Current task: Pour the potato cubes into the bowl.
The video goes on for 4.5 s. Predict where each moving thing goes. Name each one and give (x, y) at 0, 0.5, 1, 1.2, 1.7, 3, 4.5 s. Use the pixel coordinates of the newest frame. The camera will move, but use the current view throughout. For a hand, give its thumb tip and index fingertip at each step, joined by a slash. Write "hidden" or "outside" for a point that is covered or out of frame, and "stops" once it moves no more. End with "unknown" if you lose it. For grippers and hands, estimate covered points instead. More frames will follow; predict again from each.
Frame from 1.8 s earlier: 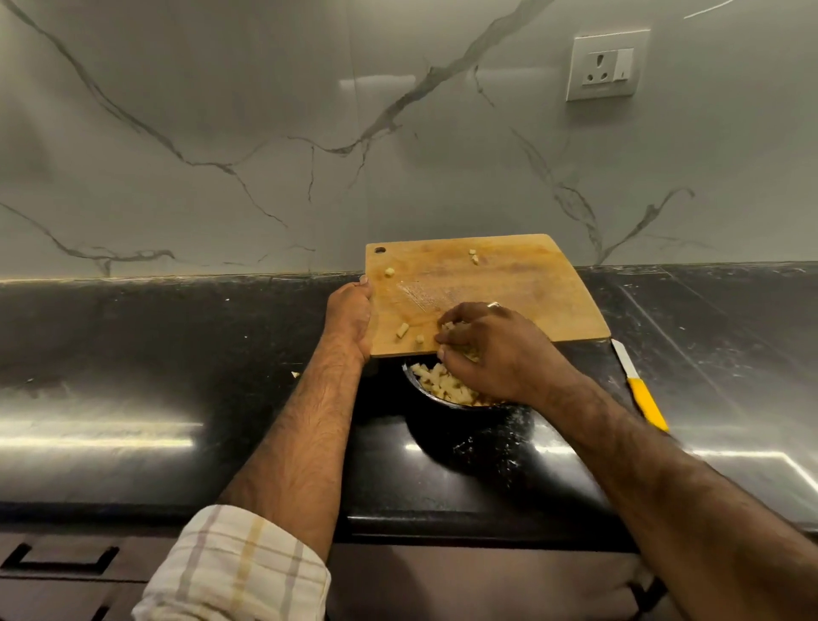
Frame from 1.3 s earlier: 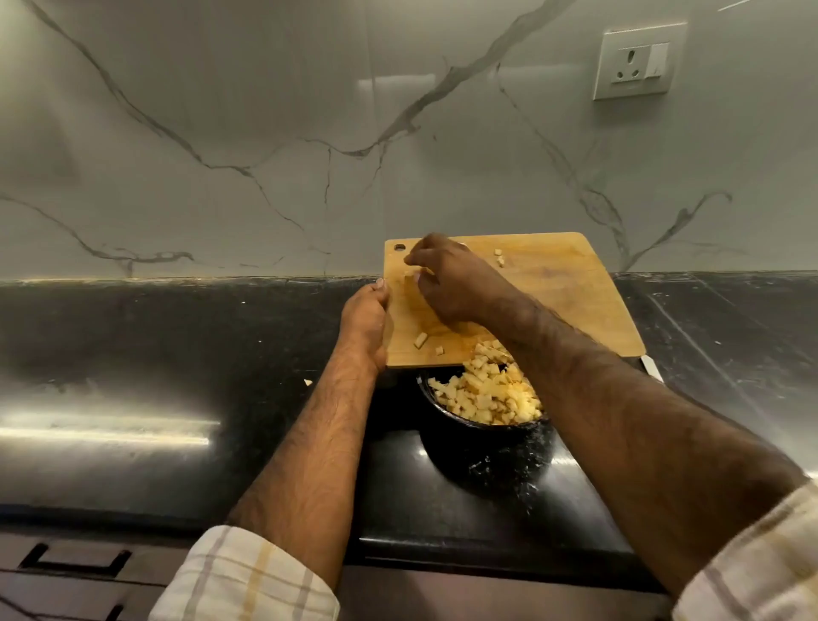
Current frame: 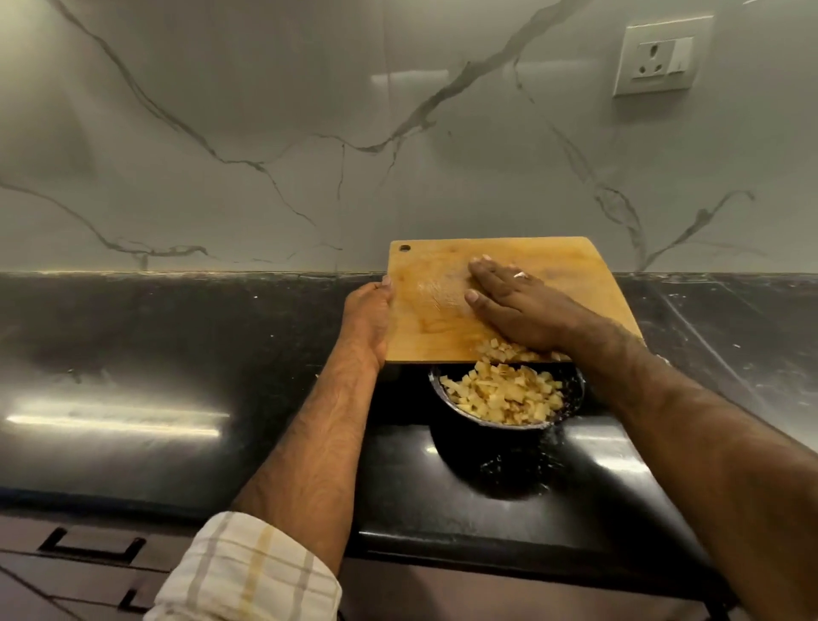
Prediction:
wooden cutting board: (506, 298) (502, 301) (469, 277) (440, 281) (349, 304) (372, 270) (443, 335)
black plastic bowl: (506, 399) (506, 399) (522, 377) (534, 376) (530, 375) (623, 351) (623, 351)
pile of potato cubes: (505, 387) (481, 397) (499, 384) (555, 374) (543, 372) (657, 348) (657, 348)
left hand: (389, 284)/(404, 291) (388, 285)/(399, 294) (354, 275)/(364, 282) (328, 278)/(338, 285) (245, 296)/(258, 305) (276, 287)/(286, 296) (338, 313)/(326, 324)
right hand: (472, 294)/(473, 260) (474, 374)/(450, 350) (472, 409)/(472, 379) (437, 392)/(437, 380) (432, 377)/(439, 354) (448, 318)/(448, 317) (579, 348)/(576, 336)

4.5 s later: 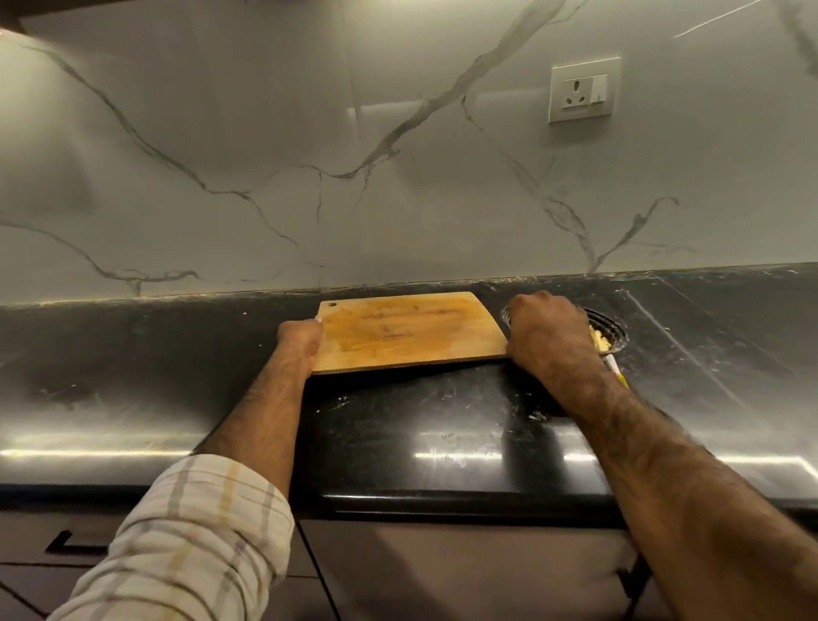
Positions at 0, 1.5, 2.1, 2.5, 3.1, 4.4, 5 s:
wooden cutting board: (409, 330) (436, 370) stops
black plastic bowl: (571, 338) (571, 338) (571, 338) (571, 338) (571, 338) (555, 292) (552, 291)
pile of potato cubes: (598, 341) (598, 341) (598, 341) (598, 341) (598, 341) (557, 292) (557, 287)
left hand: (319, 320)/(309, 331) (234, 333)/(236, 350) (378, 306)/(374, 320) (443, 323)/(434, 319) (427, 344)/(418, 326) (516, 290)/(507, 288) (527, 297)/(519, 302)
right hand: (521, 332)/(519, 323) (298, 376)/(291, 369) (492, 288)/(491, 284) (527, 309)/(521, 307) (455, 369)/(459, 362) (596, 292)/(603, 291) (600, 311)/(616, 303)

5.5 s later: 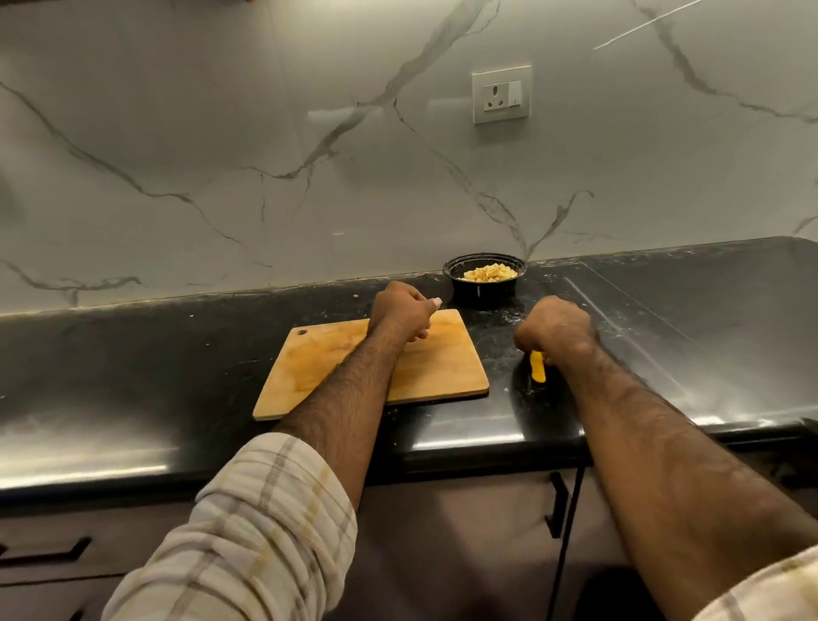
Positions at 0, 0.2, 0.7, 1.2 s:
yellow-handled knife: (537, 356) (530, 356) (496, 344) (452, 350)
left hand: (436, 297)/(428, 309) (407, 298)/(400, 312) (389, 310)/(383, 324) (390, 329)/(374, 335)
right hand: (526, 340)/(542, 335) (516, 348)/(532, 337) (483, 342)/(499, 334) (429, 335)/(456, 331)

